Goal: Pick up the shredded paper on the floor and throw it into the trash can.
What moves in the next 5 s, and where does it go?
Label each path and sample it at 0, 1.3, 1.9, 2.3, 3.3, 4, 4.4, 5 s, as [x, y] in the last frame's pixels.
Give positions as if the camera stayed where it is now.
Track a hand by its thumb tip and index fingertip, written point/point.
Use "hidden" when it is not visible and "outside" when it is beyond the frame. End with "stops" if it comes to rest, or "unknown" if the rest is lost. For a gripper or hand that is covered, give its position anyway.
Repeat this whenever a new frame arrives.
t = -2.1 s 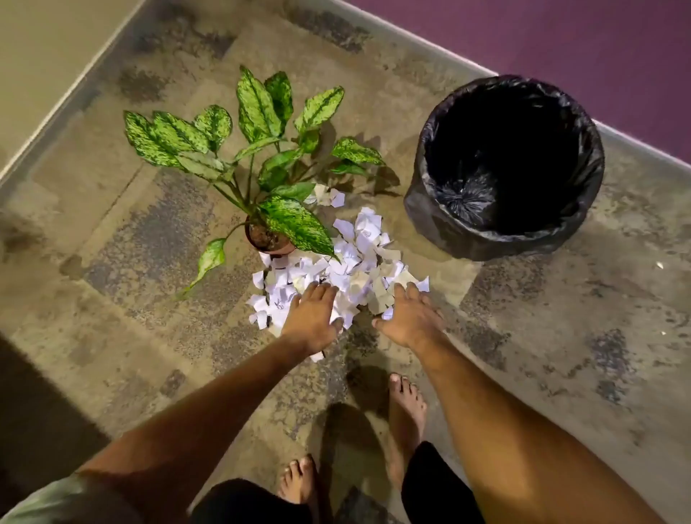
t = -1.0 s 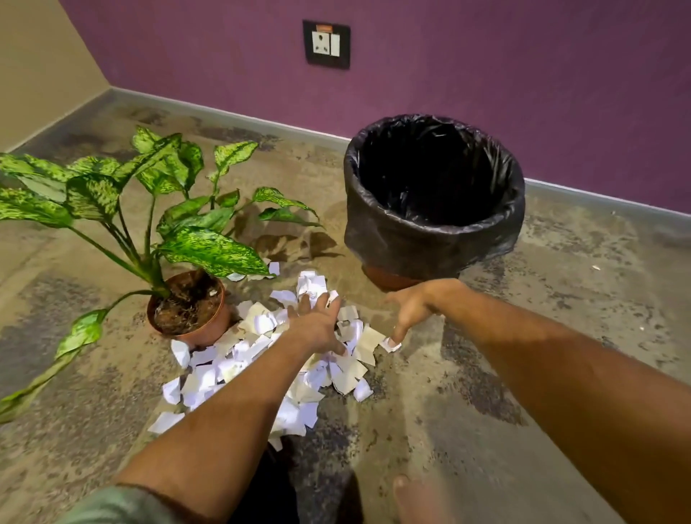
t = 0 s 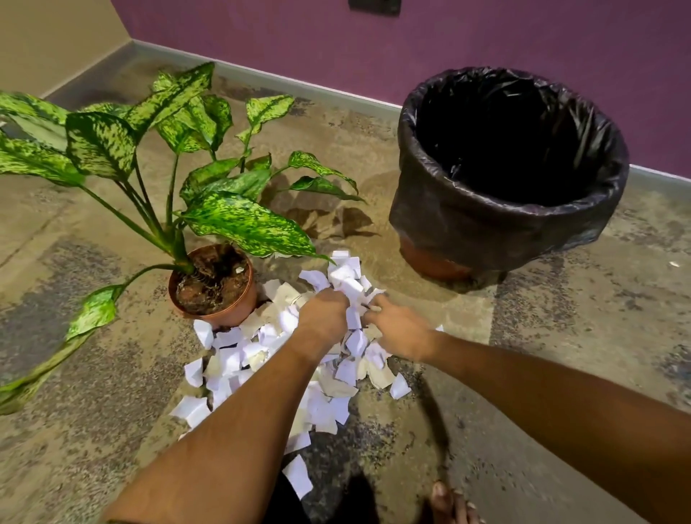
pile of torn paper scraps: [297, 351] [422, 348] [422, 348] [422, 348] [309, 364] [307, 360] [361, 355] [361, 355]
handful of paper scraps: [367, 306] [488, 106] hidden hidden hidden hidden hidden hidden
handful of paper scraps: [343, 297] [377, 213] [511, 107] hidden hidden hidden hidden hidden
handful of paper scraps: hidden hidden hidden hidden hidden [361, 321] [372, 283] [487, 108]
handful of paper scraps: hidden hidden hidden hidden hidden [326, 315] [327, 276] [351, 250]
left hand: [331, 316]/[335, 310] [370, 237]/[372, 230] [499, 131]/[499, 120] [519, 148]/[523, 89] [321, 368]/[326, 305] [315, 317]/[330, 302] [325, 280]/[331, 265] [346, 255]/[350, 238]
right hand: [384, 332]/[364, 318] [506, 129]/[505, 103] [550, 109]/[548, 73] [572, 83]/[559, 56] [377, 369]/[344, 313] [378, 325]/[364, 321] [396, 279]/[392, 285] [497, 118]/[506, 123]

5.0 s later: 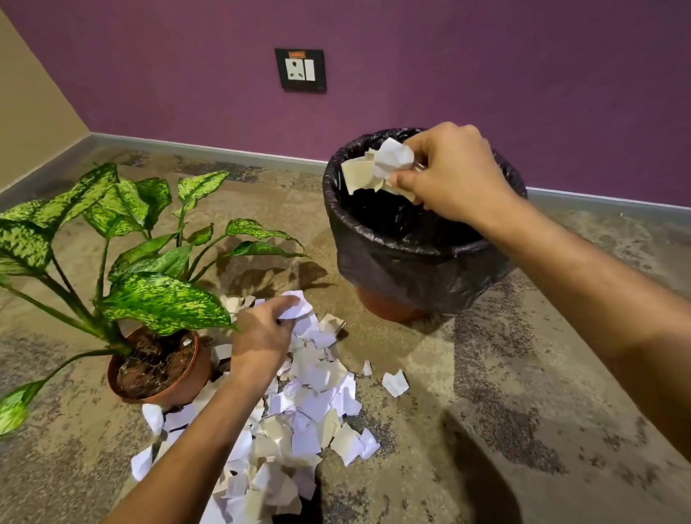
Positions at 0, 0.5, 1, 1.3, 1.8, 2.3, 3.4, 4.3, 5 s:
pile of torn paper scraps: [281, 411] [281, 411] [281, 411] [281, 411] [231, 436] [252, 418] [279, 407] [302, 401] [317, 401]
handful of paper scraps: [380, 169] [430, 220] hidden hidden hidden hidden hidden hidden hidden
handful of paper scraps: [294, 307] [336, 220] hidden hidden hidden hidden hidden hidden hidden
handful of paper scraps: hidden hidden hidden hidden hidden hidden hidden [320, 333] [397, 192]
handful of paper scraps: hidden hidden hidden hidden hidden hidden hidden [288, 344] [307, 267]
left hand: [288, 313]/[291, 295] [328, 240]/[331, 214] [400, 244]/[407, 203] [332, 290]/[340, 269] [238, 385]/[245, 370] [182, 463]/[185, 405] [269, 391]/[256, 355] [282, 349]/[282, 354] [294, 285]/[302, 265]
right hand: [390, 176]/[401, 178] [436, 197]/[436, 147] [443, 167]/[432, 139] [356, 244]/[350, 239] [303, 493]/[258, 458] outside [343, 374]/[339, 342] [338, 334]/[327, 336] [422, 185]/[398, 169]

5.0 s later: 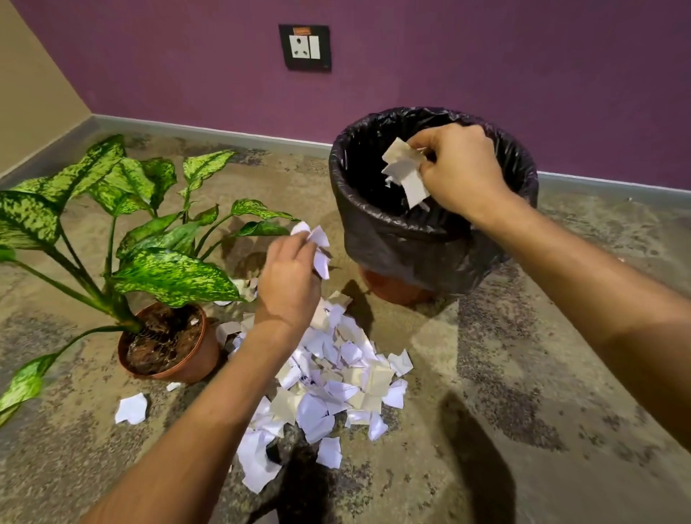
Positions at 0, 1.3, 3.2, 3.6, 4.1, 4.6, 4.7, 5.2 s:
pile of torn paper scraps: [324, 373] [324, 373] [295, 384] [297, 394] [301, 395] [307, 396] [310, 390] [328, 390]
left hand: [301, 263]/[309, 244] [378, 261]/[378, 241] [197, 414]/[171, 374] [223, 428]/[192, 386] [210, 435]/[172, 419] [255, 433]/[193, 434] [264, 424]/[202, 422] [318, 408]/[284, 357]
right hand: [431, 162]/[406, 146] [375, 169]/[360, 168] [238, 325]/[231, 310] [276, 371]/[263, 359] [239, 349]/[230, 331] [253, 337]/[242, 312] [253, 342]/[245, 316] [306, 396]/[298, 378]

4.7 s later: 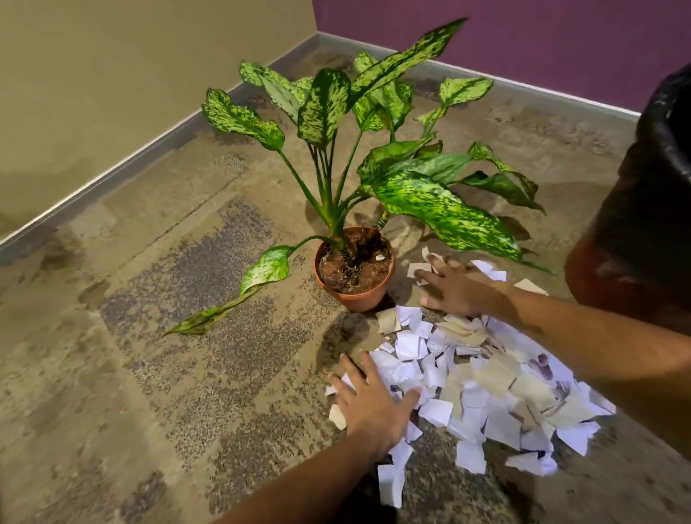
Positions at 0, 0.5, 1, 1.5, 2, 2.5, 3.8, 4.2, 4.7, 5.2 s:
pile of torn paper scraps: [480, 378] [503, 389] [511, 385] [508, 381] [510, 370] [509, 361] [536, 384] [545, 382] [577, 388] [577, 388]
handful of paper scraps: hidden hidden hidden hidden hidden hidden [551, 323] [580, 348] outside outside
handful of paper scraps: hidden hidden hidden hidden hidden hidden [507, 316] [522, 299] [557, 279] [663, 198]
left hand: [416, 384]/[357, 352] [480, 400]/[449, 328] [414, 420]/[380, 334] [411, 452]/[396, 390] [399, 481]/[365, 369] [391, 443]/[399, 380] [508, 325]/[513, 316] [506, 303]/[512, 280] [531, 278]/[553, 262] [628, 221]/[660, 180]
right hand: [419, 299]/[415, 269] [469, 381]/[458, 356] [566, 411]/[555, 321] [504, 468]/[490, 379] [497, 460]/[454, 397] [515, 451]/[480, 403] [584, 341]/[561, 328] [612, 353]/[585, 329] outside outside

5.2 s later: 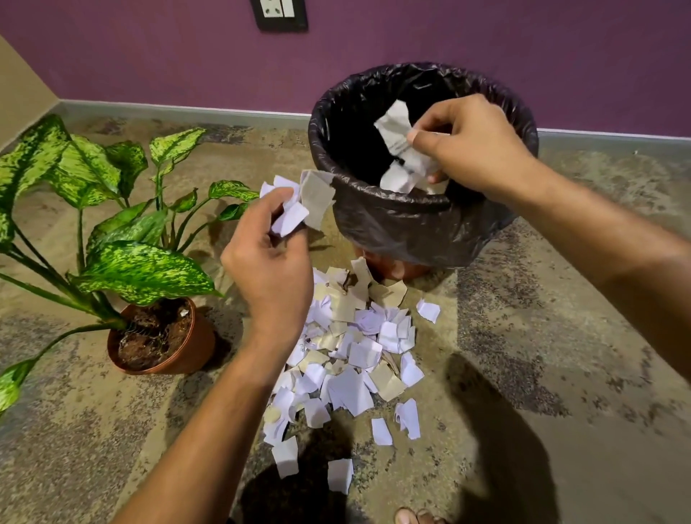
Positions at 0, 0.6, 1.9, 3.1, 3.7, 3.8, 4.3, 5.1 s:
pile of torn paper scraps: [348, 346] [348, 346] [334, 342] [338, 366] stops
handful of paper scraps: [299, 201] [387, 123] hidden hidden hidden hidden hidden hidden
handful of paper scraps: hidden hidden hidden [362, 151] [404, 155] hidden hidden hidden
handful of paper scraps: hidden hidden hidden [313, 322] [343, 294] [353, 275] [382, 109] hidden
left hand: [291, 223]/[288, 190] [374, 129]/[389, 92] [316, 402]/[292, 326] [290, 330]/[302, 326] [315, 280]/[324, 278] [322, 263]/[325, 258] [337, 105]/[346, 82] [385, 168]/[377, 106]
right hand: [413, 132]/[412, 145] [448, 82]/[433, 96] [375, 391]/[330, 357] [392, 128]/[370, 115] [408, 153]/[382, 97] [403, 152]/[379, 91] [371, 130]/[357, 120] [411, 123]/[411, 76]

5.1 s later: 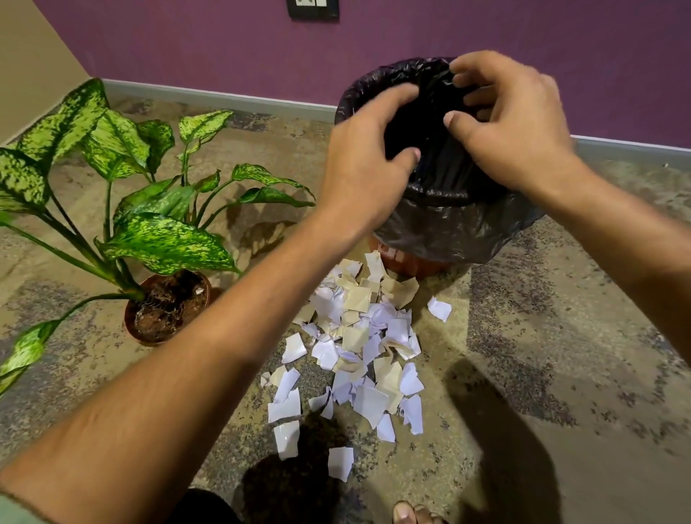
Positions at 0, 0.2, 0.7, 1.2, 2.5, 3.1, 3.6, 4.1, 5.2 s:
pile of torn paper scraps: [358, 340] [358, 340] [347, 328] [350, 328] [358, 329] [358, 329] [358, 329] [358, 329] [354, 325]
handful of paper scraps: hidden hidden hidden hidden [331, 286] [447, 144] hidden hidden hidden
handful of paper scraps: hidden hidden hidden hidden [321, 359] [406, 159] [435, 134] hidden hidden
left hand: [413, 157]/[410, 94] [372, 254]/[384, 221] [296, 426]/[295, 349] [298, 438]/[300, 393] [313, 385]/[315, 376] [403, 183]/[399, 165] [464, 104]/[461, 64] [373, 305]/[378, 288] [319, 331]/[326, 310]
right hand: [443, 114]/[447, 66] [408, 157]/[393, 138] [361, 459]/[308, 398] [339, 447]/[310, 422] [332, 277]/[320, 270] [445, 121]/[430, 101] [513, 80]/[496, 54] [395, 268]/[374, 254] [394, 358]/[378, 358]

